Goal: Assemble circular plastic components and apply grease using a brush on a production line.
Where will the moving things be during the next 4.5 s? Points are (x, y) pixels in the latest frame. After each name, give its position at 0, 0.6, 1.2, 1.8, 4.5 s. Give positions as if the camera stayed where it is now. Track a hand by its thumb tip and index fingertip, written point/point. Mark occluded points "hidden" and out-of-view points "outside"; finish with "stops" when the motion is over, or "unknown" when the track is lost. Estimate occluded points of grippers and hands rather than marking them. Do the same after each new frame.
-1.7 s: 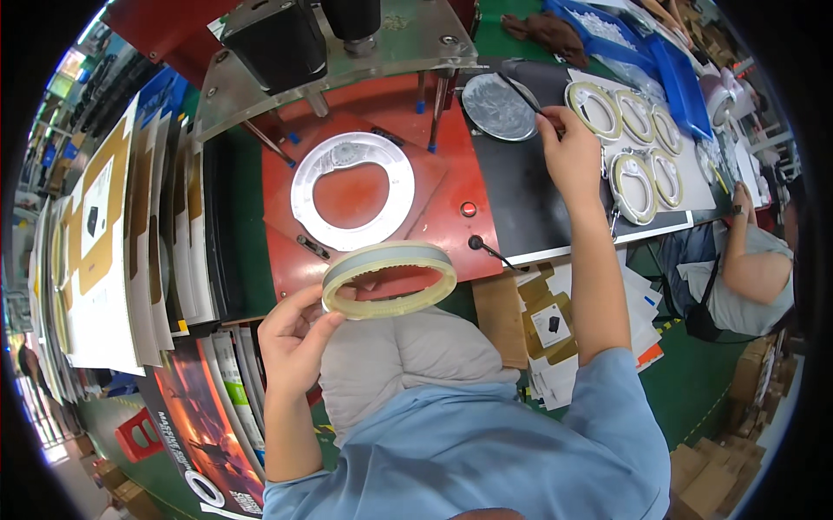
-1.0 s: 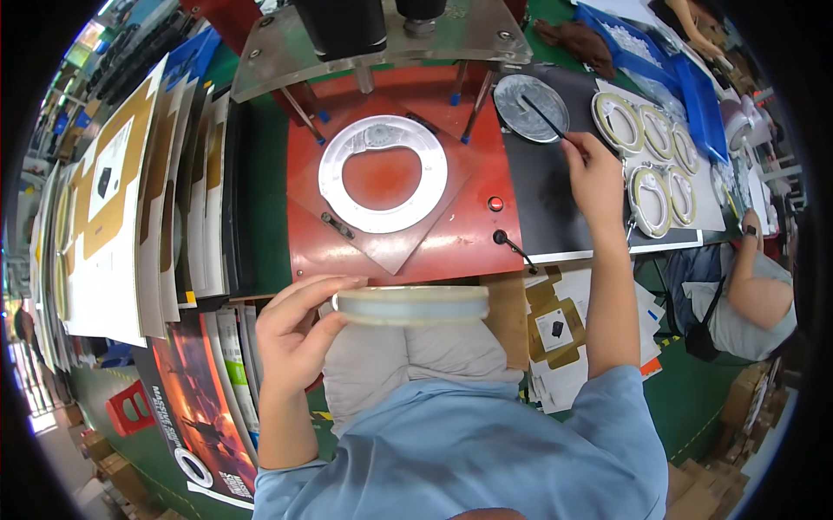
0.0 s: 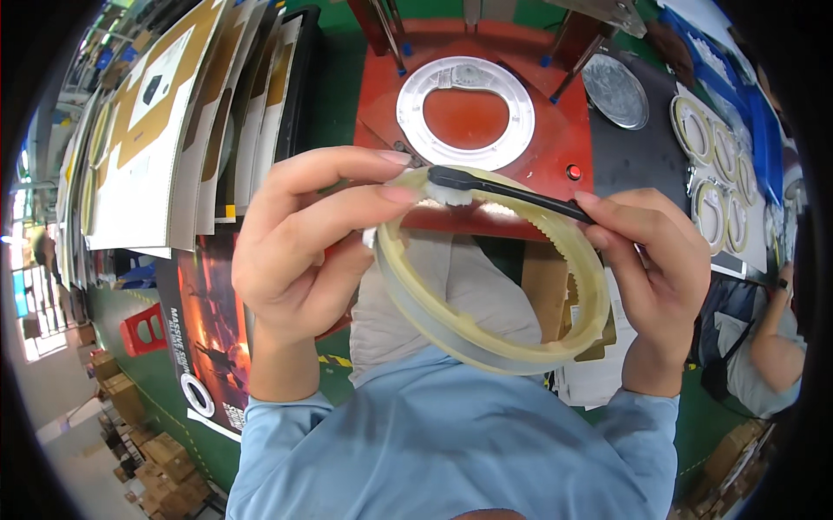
yellowish toothed ring with grey strap: (491, 269) (505, 296) (464, 267) (453, 190) (478, 85)
black grease brush: (510, 194) (588, 309) (653, 137) (633, 126) (632, 150)
left hand: (364, 228)/(391, 188) (448, 297)/(465, 286) (377, 264)/(395, 233) (376, 191)/(381, 161) (489, 120)/(477, 86)
right hand: (591, 233)/(592, 203) (647, 337)/(642, 313) (669, 182)/(666, 171) (641, 159)/(645, 151) unknown

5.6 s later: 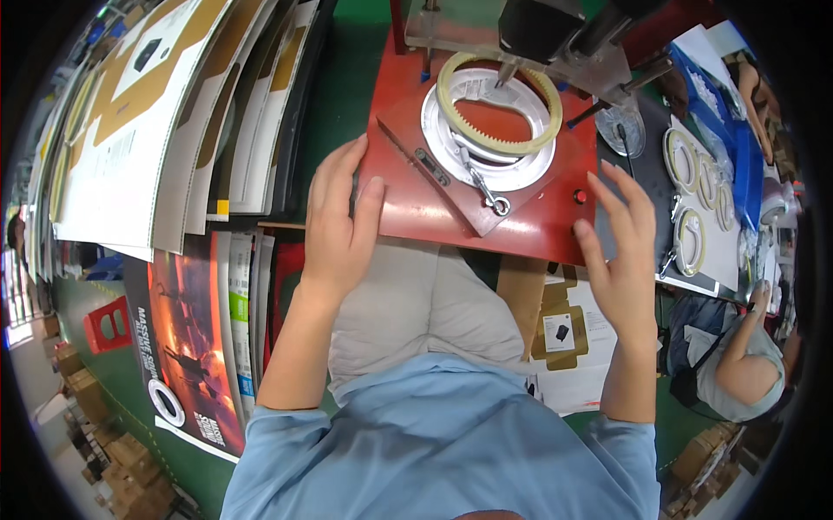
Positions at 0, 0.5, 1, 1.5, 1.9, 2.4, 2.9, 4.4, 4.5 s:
yellowish toothed ring with grey strap: (498, 104) (496, 106) (494, 107) (493, 108) (493, 107) (496, 105) (499, 113) (484, 134) (484, 134)
left hand: (377, 183)/(365, 144) (467, 165)/(472, 149) (489, 170)/(494, 151) (486, 167)/(489, 153) (449, 169)/(453, 158) (445, 180)/(449, 169) (440, 190)/(454, 164) (453, 102)/(457, 80) (445, 105)/(449, 85)
right hand: (583, 226)/(595, 181) (542, 166)/(536, 138) (533, 157)/(526, 139) (530, 159)/(522, 142) (515, 163)/(506, 141) (518, 161)/(512, 142) (515, 171)/(508, 150) (506, 123)/(530, 84) (504, 126)/(529, 82)

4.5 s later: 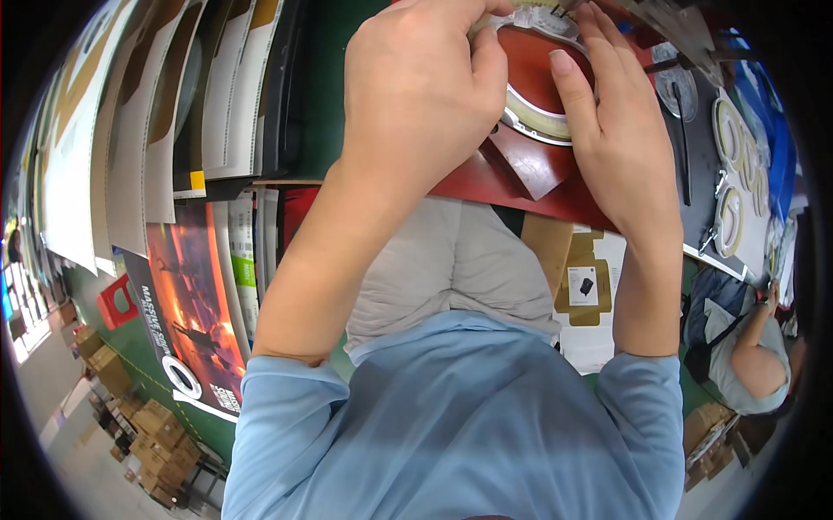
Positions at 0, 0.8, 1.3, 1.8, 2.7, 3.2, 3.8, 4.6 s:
yellowish toothed ring with grey strap: (534, 70) (547, 61) (503, 55) (585, 262) (745, 259) (740, 233) stops
white ring-shaped housing: (534, 74) (546, 64) (500, 59) (574, 253) (743, 259) (739, 234) stops
white ring-shaped housing: (182, 377) (182, 377) (182, 377) (182, 377) (182, 377) (182, 377) (182, 377) (235, 321)
left hand: (492, 28)/(496, 5) (498, 31)/(471, 1) (471, 45)/(437, 31) (486, 308)/(508, 214) (550, 285)/(555, 275) (506, 285)/(507, 277) (172, 303)/(168, 307) (217, 344)/(181, 308)

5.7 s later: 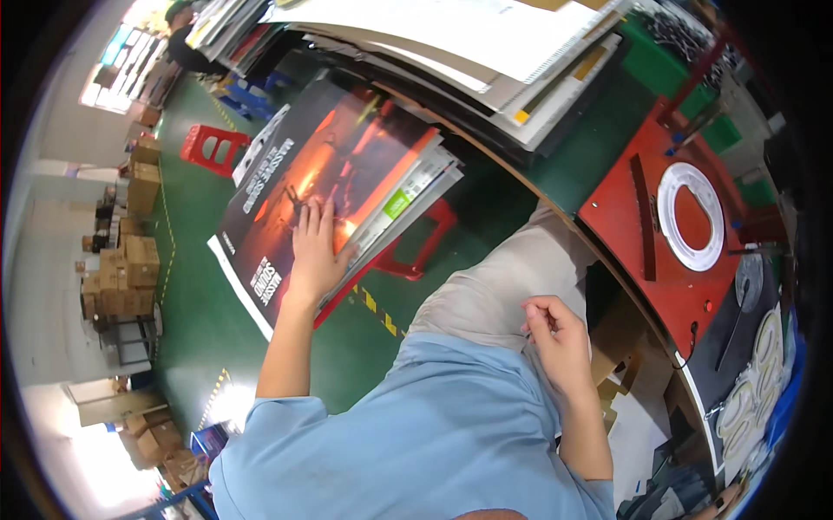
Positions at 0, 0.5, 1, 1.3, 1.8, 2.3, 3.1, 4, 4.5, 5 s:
black grease brush: (733, 325) (733, 325) (733, 325) (733, 325) (733, 325) (733, 325) (733, 325) (733, 325) (742, 314) (758, 294)
black and orange printed cardboard sheet: (319, 188) (298, 213) (544, 295) (622, 432) (541, 485) (594, 444) (678, 419) stops
yellowish toothed ring with grey strap: outside outside outside outside outside outside (644, 318) (646, 300) (624, 283) (626, 282)
left hand: (349, 242)/(325, 198) (199, 281)/(210, 257) (206, 56)/(188, 4) outside outside/(262, 5) outside (607, 287)/(640, 252) (617, 282)/(638, 258) (608, 262)/(616, 239) (607, 263)/(619, 241)
right hand: (530, 310)/(524, 308) (460, 229)/(503, 143) (690, 429)/(707, 417) outside outside (573, 472)/(566, 479) (671, 336)/(674, 320) (748, 337)/(749, 333) (732, 333)/(733, 339) (755, 306)/(754, 309)

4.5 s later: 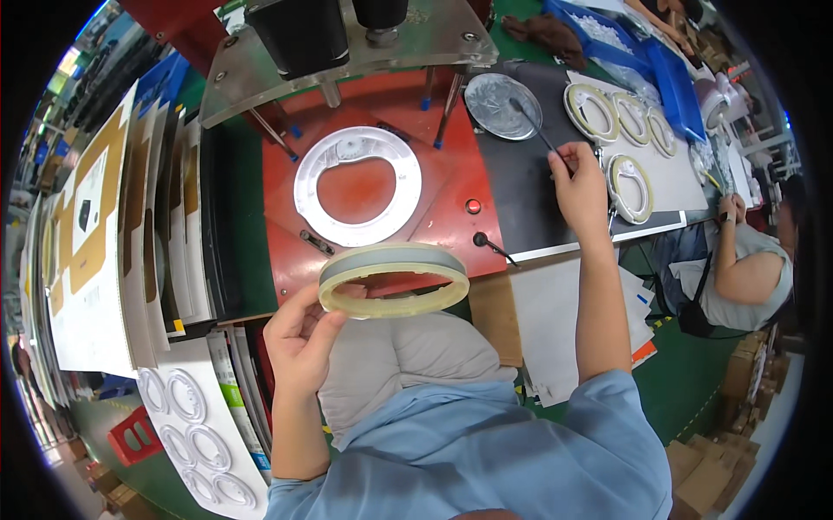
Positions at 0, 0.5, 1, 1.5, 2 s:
black grease brush: (539, 131) (533, 99) (522, 95) stops
yellowish toothed ring with grey strap: (393, 279) (394, 276) (395, 281) (398, 287) (395, 297)
right hand: (549, 155)/(558, 155) (542, 111)/(546, 111) (534, 109)/(538, 109) (535, 111)/(538, 113) (537, 116)/(543, 116)

